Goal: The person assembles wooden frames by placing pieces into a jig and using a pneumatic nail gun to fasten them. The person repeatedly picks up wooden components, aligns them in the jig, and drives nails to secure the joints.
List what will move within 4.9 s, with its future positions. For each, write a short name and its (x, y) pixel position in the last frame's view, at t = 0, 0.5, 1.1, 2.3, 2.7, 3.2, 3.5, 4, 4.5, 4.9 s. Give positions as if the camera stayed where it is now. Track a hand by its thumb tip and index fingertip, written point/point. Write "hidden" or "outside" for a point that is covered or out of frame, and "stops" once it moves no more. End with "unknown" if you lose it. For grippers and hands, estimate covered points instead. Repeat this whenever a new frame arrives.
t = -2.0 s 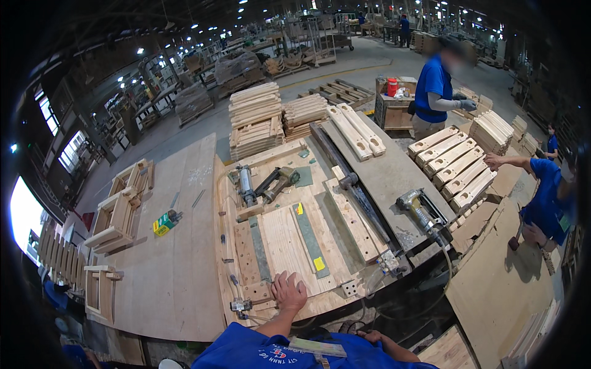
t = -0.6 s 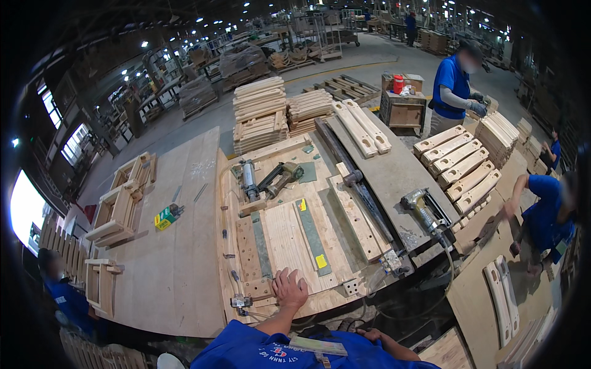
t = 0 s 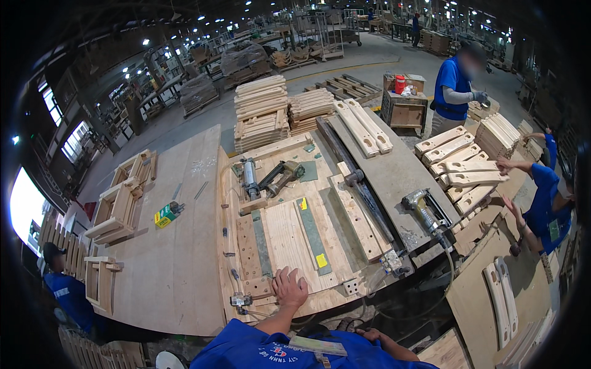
right hand: (352, 330)/(358, 332) (353, 329)/(357, 332) (355, 329)/(356, 332) (355, 328)/(356, 333) (355, 327)/(356, 333) (355, 325)/(356, 332) (354, 326)/(354, 333) (347, 329)/(353, 333) (345, 336)/(351, 339) (362, 345)/(366, 345)

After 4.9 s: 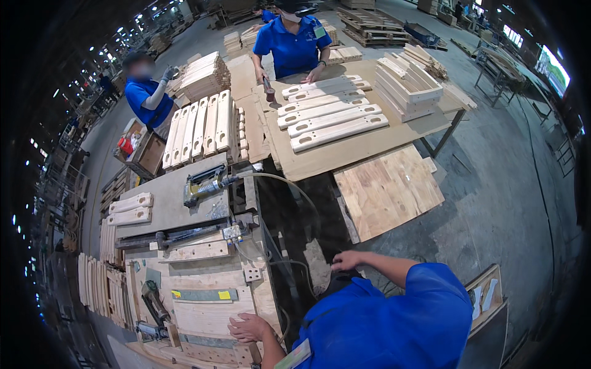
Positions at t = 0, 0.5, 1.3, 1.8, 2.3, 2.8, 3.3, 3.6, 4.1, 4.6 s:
curved wooden rail with oval slots: (340, 133) (340, 133) (366, 184) (392, 208) stops
U-shaped wooden frame: (409, 79) (409, 79) (409, 79) (405, 83) (402, 106) (412, 161) (413, 155) (415, 153) (407, 164) (409, 165)
left hand: (236, 315)/(225, 320) (250, 312)/(237, 313) (274, 257)/(267, 257) (272, 250)/(268, 251) (299, 224)/(288, 216) (402, 179)/(394, 164) (385, 172)/(377, 165) (389, 172)/(383, 166) (374, 187)/(370, 188) (371, 187)/(368, 188)
right hand: (328, 268)/(332, 262) (373, 134)/(378, 128) (383, 191)/(376, 178) (401, 109)/(406, 93) (385, 144)/(392, 127) (433, 175)/(430, 153) (435, 146)/(436, 134) (437, 143)/(437, 131) (433, 150)/(431, 136) (434, 154)/(432, 139)

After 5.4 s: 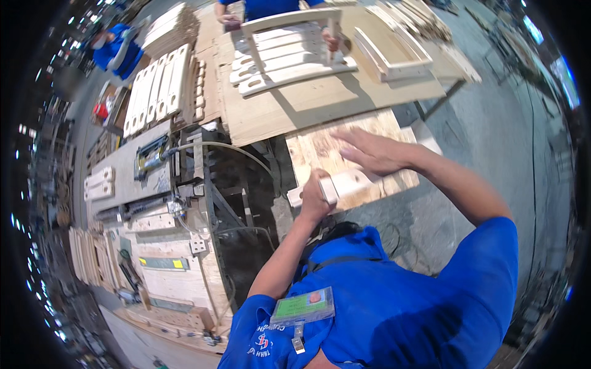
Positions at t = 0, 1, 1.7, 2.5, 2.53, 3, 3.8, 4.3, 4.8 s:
curved wooden rail with oval slots: (356, 182) (164, 82) (153, 232) (157, 242) (156, 242) (151, 246) (162, 241) (159, 242) (159, 244)
U-shaped wooden frame: (369, 171) (176, 189) (161, 283) (167, 286) (166, 286) (161, 288) (172, 282) stops
dark mallet: (139, 208) (139, 208) (139, 208) (139, 208) (139, 208) (139, 208) (137, 216) (99, 236) (165, 258)
left hand: (335, 188)/(329, 179) (136, 251)/(125, 243) (178, 278)/(166, 280) (185, 287)/(181, 290) (184, 291)/(180, 294) (164, 281)/(162, 282) (174, 277)/(179, 279) stops
right hand: (344, 159)/(334, 139) (163, 128)/(164, 114) (147, 247)/(145, 229) (191, 273)/(180, 272) (191, 273)/(180, 271) (182, 260)/(167, 258) (149, 217)/(142, 209) (107, 239)/(113, 237) (174, 257)/(186, 257)

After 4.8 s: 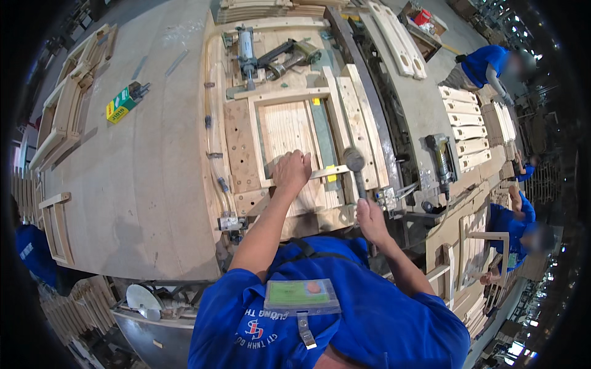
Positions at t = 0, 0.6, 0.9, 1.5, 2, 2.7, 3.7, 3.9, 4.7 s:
curved wooden rail with oval slots: (338, 131) (353, 140) (341, 138) (342, 129) (341, 128) (329, 119) stops
dark mallet: (359, 181) (314, 77) (303, 62) (360, 103) (363, 103) (363, 103) (363, 103) (363, 103) hidden
gray pneumatic nail gun with hose: (441, 160) (441, 160) (441, 160) (441, 160) (440, 151) (375, 177) (369, 171) (357, 125) (333, 89)
left hand: (308, 154)/(300, 159) (311, 155)/(304, 155) (307, 154)/(299, 159) (334, 164)/(324, 170) (333, 162)/(322, 169) (363, 187)/(356, 199) (365, 182)/(359, 192) (357, 146)/(351, 155) (341, 109)/(337, 115)
right hand: (364, 197)/(361, 211) (317, 96)/(318, 109) (318, 89)/(323, 107) (369, 125)/(375, 121) (431, 154)/(444, 133) (370, 176)/(374, 170) (364, 171)/(370, 164) (356, 124)/(362, 122) (332, 90)/(340, 87)

